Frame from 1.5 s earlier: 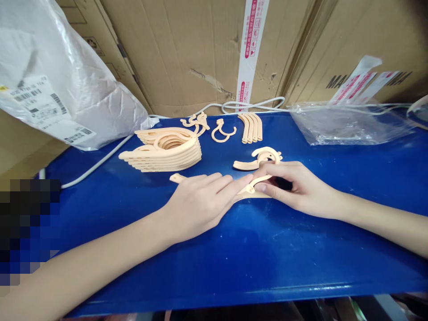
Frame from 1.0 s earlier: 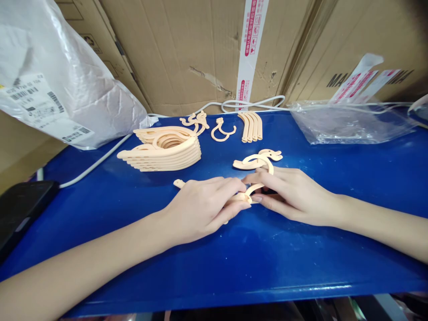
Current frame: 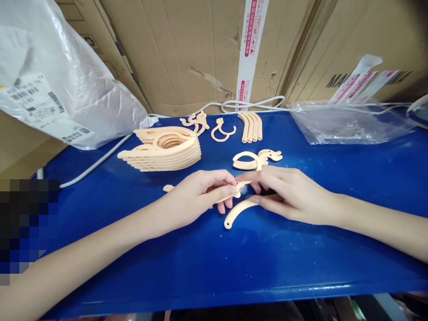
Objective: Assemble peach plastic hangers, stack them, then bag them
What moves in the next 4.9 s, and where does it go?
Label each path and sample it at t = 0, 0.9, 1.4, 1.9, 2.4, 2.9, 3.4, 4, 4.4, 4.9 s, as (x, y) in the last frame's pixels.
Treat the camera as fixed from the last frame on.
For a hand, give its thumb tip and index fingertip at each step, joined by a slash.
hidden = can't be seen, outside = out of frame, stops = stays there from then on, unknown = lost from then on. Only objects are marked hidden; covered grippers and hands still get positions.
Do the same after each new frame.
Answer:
peach hanger arm with hook: (234, 190) (217, 198) (215, 200) (212, 203) (211, 203) (212, 206) (213, 205) stops
long peach hanger arm: (247, 203) (251, 199) (259, 194) (256, 193) (254, 191) (252, 195) (253, 197) (252, 196) (253, 200) (253, 191)
left hand: (239, 191)/(238, 200) (236, 181)/(239, 184) (235, 177)/(245, 179) (233, 176)/(245, 175) (236, 178)/(245, 176) (237, 186)/(247, 182) (238, 186)/(247, 181) (236, 185)/(246, 184) (237, 185)/(246, 186) (236, 181)/(246, 180)
right hand: (254, 199)/(243, 188) (259, 195)/(233, 180) (254, 208)/(247, 192) (254, 200)/(239, 189) (253, 199)/(241, 185) (254, 199)/(248, 192) (253, 203)/(247, 194) (254, 201)/(253, 195) (252, 207)/(250, 197) (254, 195)/(253, 191)

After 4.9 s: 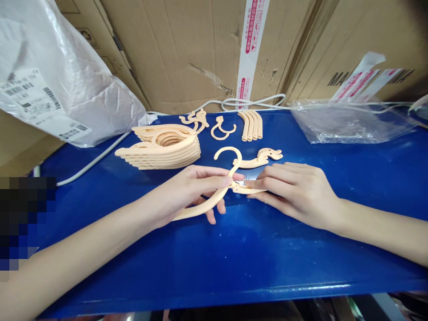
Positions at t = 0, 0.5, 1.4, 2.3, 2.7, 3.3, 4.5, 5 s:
peach hanger arm with hook: (211, 202) (212, 202) (212, 202) (216, 203) (235, 182) (237, 193) (242, 210) (250, 198)
long peach hanger arm: (253, 190) (250, 193) (252, 196) (251, 198) (259, 193) (265, 186) (254, 161) (257, 146)
left hand: (236, 180)/(246, 179) (235, 184)/(244, 186) (236, 182)/(246, 180) (237, 186)/(250, 189) (237, 190)/(232, 205) (240, 206)/(232, 210) (248, 216)/(244, 201) (243, 206)/(225, 203)
right hand: (254, 194)/(253, 190) (253, 200)/(252, 193) (251, 203)/(255, 195) (250, 204)/(254, 195) (250, 200)/(255, 192) (247, 206)/(250, 164) (260, 192)/(254, 189) (270, 168)/(267, 170)

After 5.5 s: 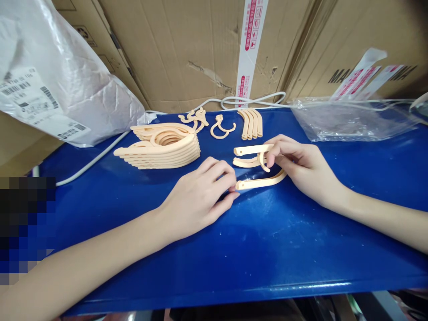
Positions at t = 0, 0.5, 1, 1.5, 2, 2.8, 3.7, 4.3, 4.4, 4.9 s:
peach hanger arm with hook: (267, 182) (267, 181) (267, 181) (267, 167) (265, 169) (260, 171) (261, 168) (268, 175) stops
long peach hanger arm: (261, 149) (260, 149) (260, 151) (259, 146) (256, 150) (257, 151) (271, 143) (283, 138) stops
short peach hanger extension with clip: (253, 161) (253, 161) (251, 163) (234, 171) (233, 165) (232, 165) (232, 175) (231, 174) (230, 177) (225, 178)
left hand: (236, 190)/(231, 192) (246, 209)/(247, 171) (241, 200)/(240, 174) (238, 199)/(223, 191) (241, 201)/(242, 178) (237, 195)/(241, 175) (229, 181)/(242, 155) (234, 185)/(238, 168) (237, 191)/(237, 166) (230, 183)/(237, 168)
right hand: (271, 155)/(270, 170) (267, 156)/(269, 168) (268, 157)/(268, 169) (272, 148)/(266, 159) (271, 154)/(264, 160) (254, 180)/(250, 170) (262, 174)/(258, 172) (256, 179)/(262, 174) (257, 177)/(261, 168) (255, 177)/(253, 167)

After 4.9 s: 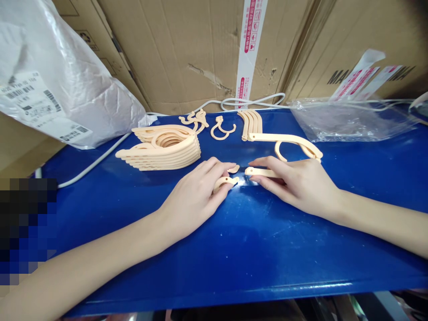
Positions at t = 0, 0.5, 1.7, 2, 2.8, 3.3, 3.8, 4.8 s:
peach hanger arm with hook: (267, 173) (267, 170) (262, 180) (262, 183) (257, 187) (257, 188) (256, 191) (255, 193)
long peach hanger arm: (284, 137) (287, 135) (281, 140) (281, 140) (276, 143) (277, 141) (280, 142) (285, 142)
left hand: (231, 184)/(238, 169) (227, 172)/(226, 183) (236, 183)/(230, 182) (240, 189)/(236, 183) (245, 191)/(231, 196) (242, 190)/(233, 195) (248, 196)/(234, 189) (246, 198)/(230, 190)
right hand: (256, 178)/(254, 167) (258, 175)/(255, 169) (255, 185)/(251, 179) (256, 189)/(252, 182) (254, 193)/(250, 187) (253, 194)/(251, 186) stops

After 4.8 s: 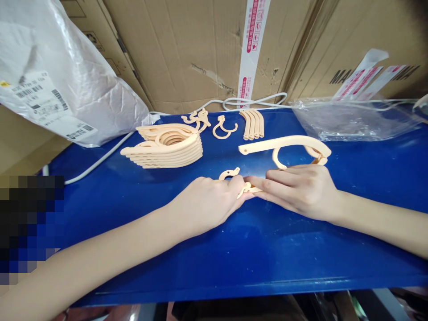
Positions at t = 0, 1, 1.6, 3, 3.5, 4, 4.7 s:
long peach hanger arm: (286, 140) (281, 143) (277, 145) (285, 142) (282, 143) (275, 145) (287, 144)
left hand: (247, 195)/(232, 188) (251, 195)/(225, 194) (247, 192)/(229, 194) (248, 198)/(233, 185) (253, 197)/(229, 192) (249, 197)/(226, 193) (248, 195)/(237, 189)
right hand: (256, 189)/(253, 180) (255, 194)/(252, 184) (256, 196)/(250, 184) (255, 193)/(253, 183) (255, 195)/(252, 183) (257, 198)/(246, 185) (256, 195)/(253, 183)

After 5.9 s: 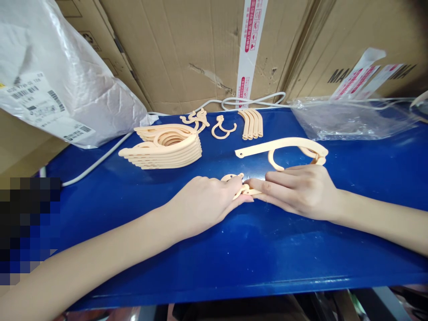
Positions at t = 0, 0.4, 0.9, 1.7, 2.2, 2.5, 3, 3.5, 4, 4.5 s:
peach hanger arm with hook: (255, 192) (255, 193) (254, 192) (253, 192) (254, 191) (255, 191) (254, 190) (259, 189) (273, 181) (273, 205)
long peach hanger arm: (283, 142) (282, 142) (278, 144) (271, 149) (271, 149) (273, 148) (271, 149) (271, 146) (267, 142) (256, 145)
left hand: (248, 199)/(235, 187) (248, 200)/(231, 185) (253, 199)/(231, 185) (240, 196)/(228, 193) (240, 194)/(227, 194) (240, 193)/(227, 193) (239, 192)/(227, 194) (238, 194)/(235, 193) (237, 189)/(232, 188) (248, 213)/(235, 217)
right hand: (256, 192)/(252, 182) (255, 194)/(252, 183) (255, 196)/(249, 184) (254, 200)/(244, 185) (254, 198)/(244, 187) (254, 197)/(246, 186) (256, 197)/(246, 187) (254, 199)/(251, 186) (284, 145)/(273, 161) (268, 150)/(255, 161)

